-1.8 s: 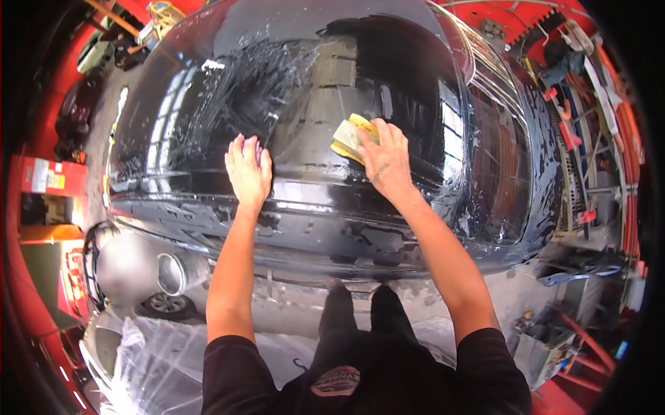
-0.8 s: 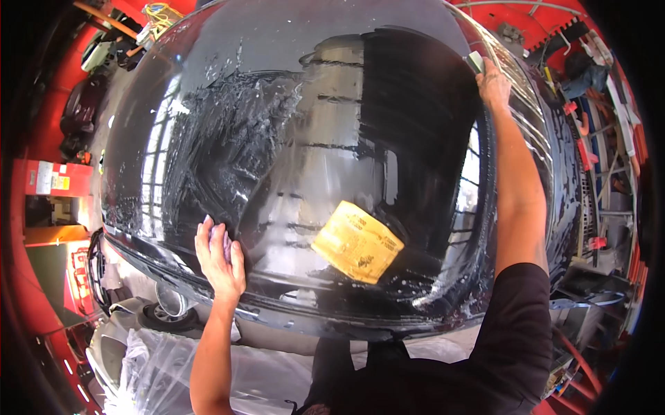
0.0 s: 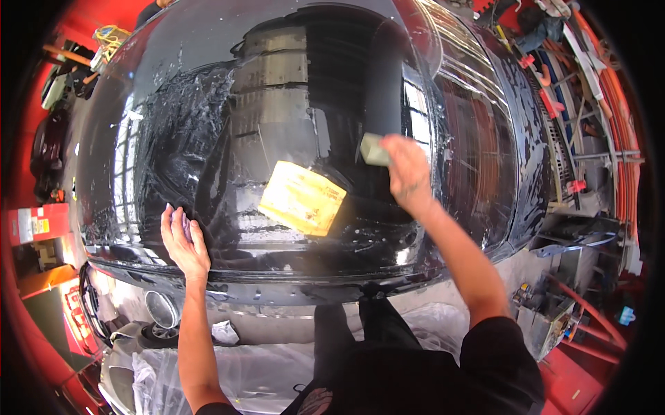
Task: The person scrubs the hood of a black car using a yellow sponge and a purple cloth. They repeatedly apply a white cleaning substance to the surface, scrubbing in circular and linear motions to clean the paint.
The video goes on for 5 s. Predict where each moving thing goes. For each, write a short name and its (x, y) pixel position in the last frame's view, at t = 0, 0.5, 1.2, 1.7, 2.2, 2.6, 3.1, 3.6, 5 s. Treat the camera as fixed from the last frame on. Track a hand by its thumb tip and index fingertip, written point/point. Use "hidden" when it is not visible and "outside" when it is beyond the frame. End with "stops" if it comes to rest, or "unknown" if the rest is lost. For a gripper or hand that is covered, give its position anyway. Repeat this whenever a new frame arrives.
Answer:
gray-green sanding block: (377, 150) (402, 161) (397, 11) (375, 152) (416, 155) (417, 18) (417, 81) (404, 253) (314, 192)
left hand: (192, 221)/(179, 209) (191, 224)/(178, 212) (195, 233)/(181, 217) (196, 223)/(184, 208) (198, 226)/(185, 211) (191, 231)/(179, 217) (189, 227)/(178, 213) (192, 219)/(180, 204) (204, 212)/(191, 199)
right hand: (396, 162)/(386, 144) (418, 172)/(413, 152) (396, 17)/(400, 6) (389, 161)/(377, 139) (423, 168)/(422, 147) (420, 23)/(416, 7) (423, 90)/(418, 73) (414, 262)/(407, 245) (313, 191)/(342, 160)

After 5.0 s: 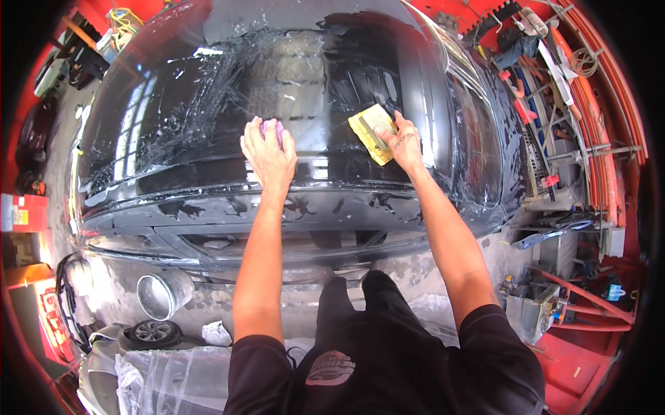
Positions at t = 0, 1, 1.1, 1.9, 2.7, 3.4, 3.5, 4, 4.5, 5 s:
yellow sandpaper sheet: (373, 133) (369, 180) (368, 181) (385, 140) (379, 66) (396, 142) (401, 140) (395, 131) (382, 127) (370, 129)
gray-green sanding block: (374, 134) (365, 172) (364, 174) (391, 143) (399, 143) (405, 143) (409, 140) (404, 130) (391, 125) (379, 125)
purple cloth: (273, 132) (286, 145) (286, 145) (274, 126) (235, 137) (207, 147) (210, 145) (211, 144) stops
left hand: (285, 134)/(272, 121) (349, 174)/(345, 168) (349, 176)/(344, 169) (293, 134)/(283, 121) (331, 103)/(320, 88) (212, 144)/(202, 134) (215, 142)/(205, 133) (216, 141)/(206, 131) stops
right hand: (377, 129)/(395, 112) (365, 176)/(358, 152) (365, 179)/(357, 153) (387, 158)/(389, 135) (383, 83)/(380, 64) (409, 158)/(400, 137) (416, 152)/(404, 133) (410, 140)/(399, 122) (398, 135)/(383, 121) (388, 140)/(373, 124)

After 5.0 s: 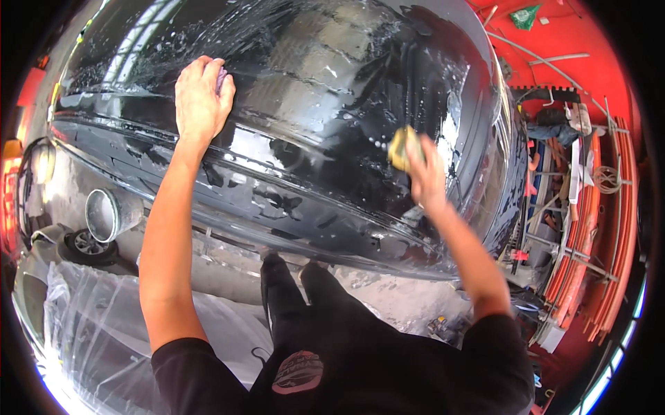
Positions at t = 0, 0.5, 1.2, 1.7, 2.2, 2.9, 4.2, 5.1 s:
yellow sandpaper sheet: (401, 148) (392, 133) (310, 48) (294, 97) (232, 92) (360, 145) (359, 42) (410, 32)
gray-green sanding block: (412, 148) (403, 132) (319, 46) (303, 92) (240, 86) (371, 143) hidden hidden
purple cloth: (219, 79) (223, 76) (223, 71) (203, 77) (178, 81) (194, 79) (208, 75) (217, 70)
left hand: (228, 77)/(220, 60) (235, 79)/(226, 61) (236, 71)/(227, 53) (217, 70)/(202, 58) (194, 68)/(182, 62) (215, 65)/(196, 57) (222, 71)/(206, 61) (228, 66)/(213, 55)
right hand: (411, 167)/(407, 144) (405, 147)/(394, 126) (322, 64)/(308, 44) (327, 117)/(294, 97) (260, 102)/(226, 93) (376, 162)/(355, 142) (370, 62)/(365, 35) (415, 44)/(417, 23)

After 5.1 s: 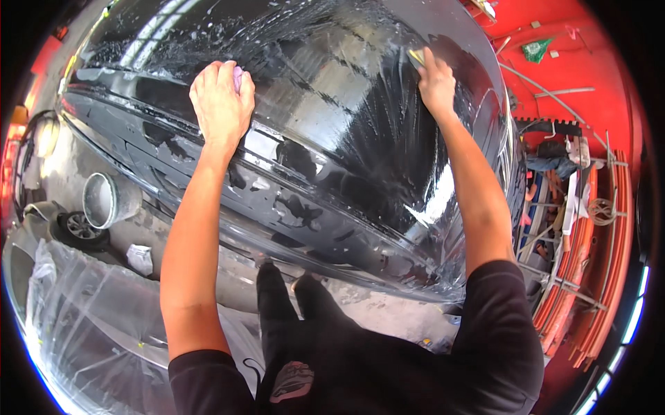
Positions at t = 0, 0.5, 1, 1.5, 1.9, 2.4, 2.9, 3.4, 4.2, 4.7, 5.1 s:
yellow sandpaper sheet: (417, 57) (424, 74) (439, 87) (450, 84) (408, 94) (383, 100) (370, 97) (358, 95) (372, 169) (359, 159) (295, 123)
gray-green sanding block: hidden hidden hidden hidden (417, 95) (393, 98) (380, 94) (367, 91) (383, 168) (369, 157) (303, 117)
purple cloth: (236, 78) (230, 80) (229, 82) (228, 80) (221, 85) (226, 84) (227, 83) (232, 82) (227, 80) (214, 82) (211, 81)
left hand: (245, 75)/(231, 63) (240, 76)/(226, 65) (240, 77)/(226, 66) (238, 75)/(224, 64) (231, 82)/(216, 71) (234, 80)/(219, 69) (235, 79)/(220, 68) (239, 79)/(224, 67) (235, 76)/(220, 66) (227, 73)/(215, 67) (223, 75)/(210, 68)
right hand: (421, 69)/(425, 49) (427, 89)/(433, 67) (441, 100)/(447, 80) (451, 97)/(458, 78) (414, 111)/(416, 87) (396, 118)/(387, 95) (387, 116)/(375, 93) (377, 114)/(361, 92) (388, 185)/(374, 166) (379, 174)/(357, 160) (322, 136)/(291, 120)

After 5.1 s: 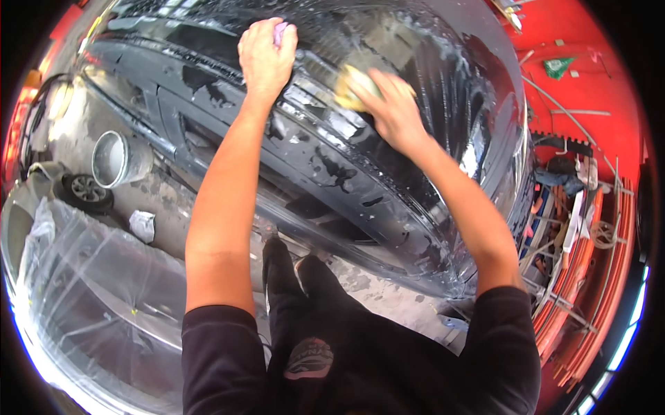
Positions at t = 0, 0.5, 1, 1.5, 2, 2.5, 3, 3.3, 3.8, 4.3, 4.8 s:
yellow sandpaper sheet: (352, 89) (375, 75) (396, 86) (402, 134) (422, 70) (449, 58) (462, 58) (449, 132) (458, 137) (453, 130) (453, 120)
gray-green sanding block: (362, 85) (384, 73) (405, 86) (410, 133) (431, 71) (442, 97) (450, 122) (454, 135) (463, 140) (459, 134) (459, 123)
purple cloth: (279, 32) (283, 34) (278, 32) (277, 30) (287, 31) (295, 36) (297, 37) (285, 44) stops
left hand: (294, 28)/(280, 20) (298, 33)/(285, 22) (292, 30)/(280, 19) (290, 30)/(278, 20) (298, 32)/(287, 21) (303, 36)/(295, 24) (305, 40)/(297, 28) (294, 41)/(285, 29) stops
right hand: (375, 107)/(352, 85) (389, 95)/(374, 72) (406, 107)/(395, 82) (416, 155)/(404, 132) (426, 90)/(427, 66) (452, 76)/(456, 53) (466, 74)/(473, 54) (453, 151)/(458, 126) (462, 154)/(468, 131) (456, 148)/(464, 123) (460, 134)/(466, 109)

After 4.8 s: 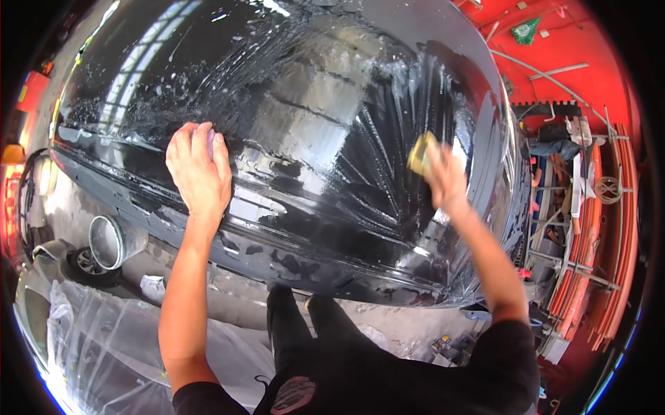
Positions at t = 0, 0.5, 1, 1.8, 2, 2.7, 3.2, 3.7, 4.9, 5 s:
yellow sandpaper sheet: (421, 154) (424, 167) (415, 160) (430, 109) (430, 189) (436, 68) (454, 221) (448, 275) (369, 310) (370, 312)
gray-green sanding block: (428, 156) (430, 170) (423, 163) (435, 187) (437, 191) (450, 212) (459, 227) hidden (388, 305) (389, 308)
purple cloth: (210, 139) (211, 140) (209, 140) (203, 142) (205, 142) (217, 133) (312, 169) (417, 216) (437, 269) (437, 269)
left hand: (218, 136)/(207, 123) (219, 136)/(208, 122) (217, 136)/(206, 124) (215, 137)/(205, 124) (213, 139)/(203, 126) (225, 130)/(215, 118) (223, 122)/(211, 108) (438, 239)/(440, 210) (360, 335)/(366, 295) (360, 335)/(365, 294)
right hand: (432, 166)/(433, 139) (431, 177)/(436, 149) (423, 166)/(425, 136) (442, 124)/(451, 99) (434, 199)/(443, 171) (441, 86)/(445, 63) (447, 235)/(465, 215) (469, 274)/(455, 254) (377, 323)/(401, 287) (378, 325)/(404, 291)

